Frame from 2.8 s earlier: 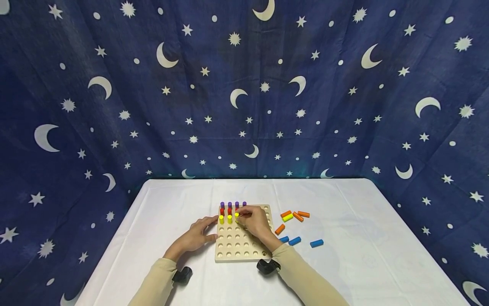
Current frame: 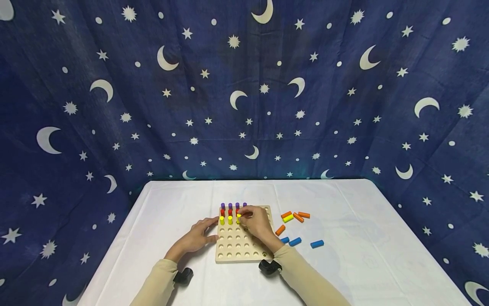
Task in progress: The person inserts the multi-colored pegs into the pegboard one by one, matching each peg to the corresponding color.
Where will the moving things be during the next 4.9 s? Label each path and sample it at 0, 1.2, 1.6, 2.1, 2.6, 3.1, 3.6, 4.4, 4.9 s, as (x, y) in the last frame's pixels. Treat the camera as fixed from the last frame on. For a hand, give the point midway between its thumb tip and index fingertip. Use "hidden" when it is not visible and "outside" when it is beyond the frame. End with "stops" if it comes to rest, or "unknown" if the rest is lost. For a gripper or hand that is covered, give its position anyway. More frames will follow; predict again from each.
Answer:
right hand: (239, 218) (247, 215) (260, 211) (273, 210) (285, 212) (291, 216) (292, 220) (294, 221) (292, 214)

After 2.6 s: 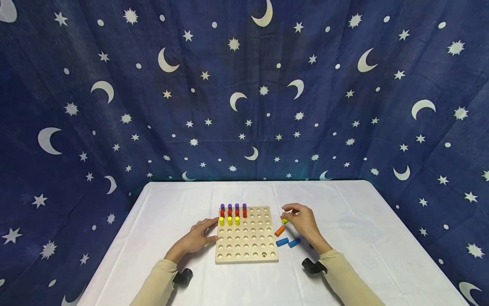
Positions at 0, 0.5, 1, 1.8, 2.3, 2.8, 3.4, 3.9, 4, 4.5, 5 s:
yellow peg: (285, 221) (285, 221) (287, 219) (288, 219) (288, 213) (282, 212) (268, 212) (257, 215) (254, 216) (248, 219) (246, 219)
right hand: (285, 213) (290, 217) (291, 221) (293, 222) (292, 215) (284, 210) (271, 212) (259, 215) (256, 215) (249, 218) (247, 219)

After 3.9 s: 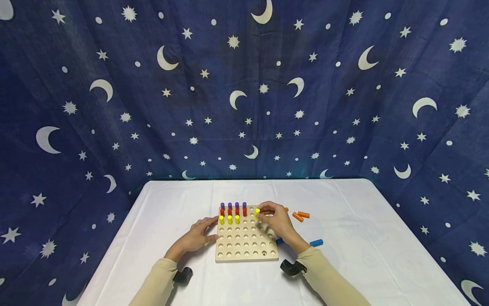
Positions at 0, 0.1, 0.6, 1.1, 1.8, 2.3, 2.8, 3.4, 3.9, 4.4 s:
yellow peg: (257, 214) (254, 215) (247, 218) stops
right hand: (258, 214) (256, 214) (249, 217) (247, 218) (247, 220) (252, 215) (269, 209) (289, 205) (303, 206) (310, 212)

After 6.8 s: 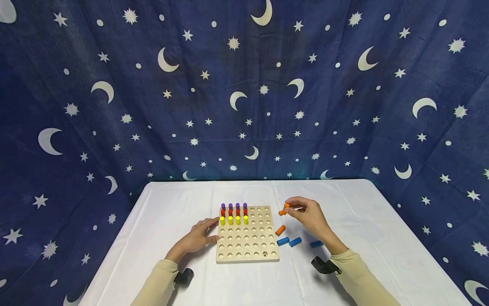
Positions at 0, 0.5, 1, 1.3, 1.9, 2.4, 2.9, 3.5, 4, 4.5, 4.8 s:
orange peg: (286, 208) (270, 208) (250, 212) (240, 215) (227, 222) (223, 225) stops
right hand: (287, 207) (271, 207) (250, 210) (240, 214) (226, 221) (222, 226) (222, 226) (221, 227) (221, 227) (226, 220) (237, 216)

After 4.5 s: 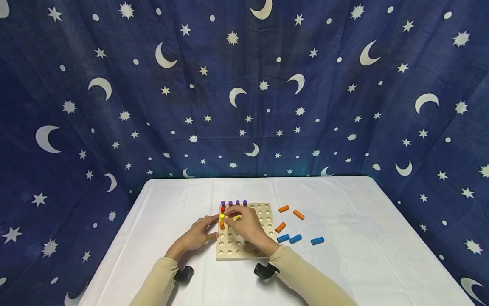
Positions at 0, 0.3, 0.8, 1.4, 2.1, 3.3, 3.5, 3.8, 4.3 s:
right hand: (226, 218) (236, 214) (258, 208) (284, 204) (300, 210) (306, 217) (306, 213) (304, 209) (298, 208)

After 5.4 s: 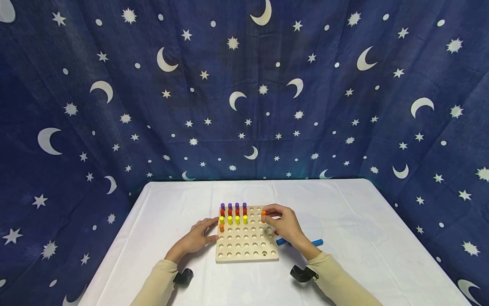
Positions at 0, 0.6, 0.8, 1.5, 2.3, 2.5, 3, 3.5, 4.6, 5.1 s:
orange peg: (264, 216) (246, 220) (243, 220) (232, 226) stops
right hand: (265, 216) (247, 218) (244, 219) (231, 225) (230, 228) (230, 227) (239, 218) (261, 209) (288, 207) (288, 212)

